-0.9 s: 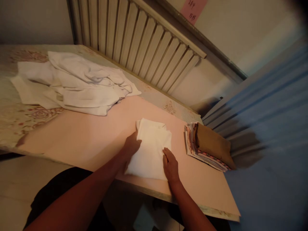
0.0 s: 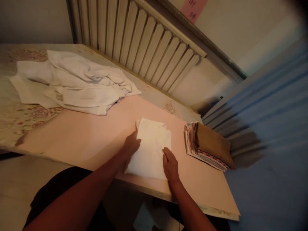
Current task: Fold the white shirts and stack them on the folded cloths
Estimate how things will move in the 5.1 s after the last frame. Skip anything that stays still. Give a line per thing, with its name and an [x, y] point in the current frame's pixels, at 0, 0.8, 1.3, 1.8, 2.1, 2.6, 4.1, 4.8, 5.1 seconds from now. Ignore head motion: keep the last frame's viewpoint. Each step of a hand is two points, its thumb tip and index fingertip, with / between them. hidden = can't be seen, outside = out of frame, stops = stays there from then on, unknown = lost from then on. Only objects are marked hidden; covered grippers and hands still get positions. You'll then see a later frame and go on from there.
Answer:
right hand: [165, 156]/[163, 150] [165, 156]/[163, 150] [165, 156]/[163, 150] [165, 156]/[163, 149] [165, 156]/[163, 150] [165, 156]/[163, 150] [169, 156]/[169, 149] [170, 169]/[170, 167] [170, 169]/[170, 166]

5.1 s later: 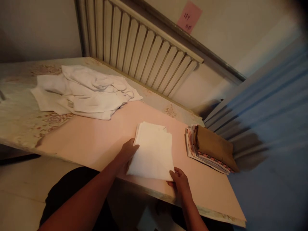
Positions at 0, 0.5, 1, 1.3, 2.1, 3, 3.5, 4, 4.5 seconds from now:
folded white shirt: [153, 151] [151, 152] [153, 159] [155, 155] [224, 117] [210, 140] [212, 141] stops
left hand: [137, 145]/[138, 142] [131, 166]/[132, 160] [142, 164]/[142, 160] [147, 157]/[144, 148] [230, 109]/[225, 102] unknown
right hand: [170, 170]/[171, 168] [169, 172]/[170, 169] [174, 174]/[170, 173] [178, 169]/[173, 162] [261, 124]/[252, 116] [233, 152]/[232, 145] [227, 141]/[227, 137] [212, 144]/[211, 139] [180, 155]/[178, 148]

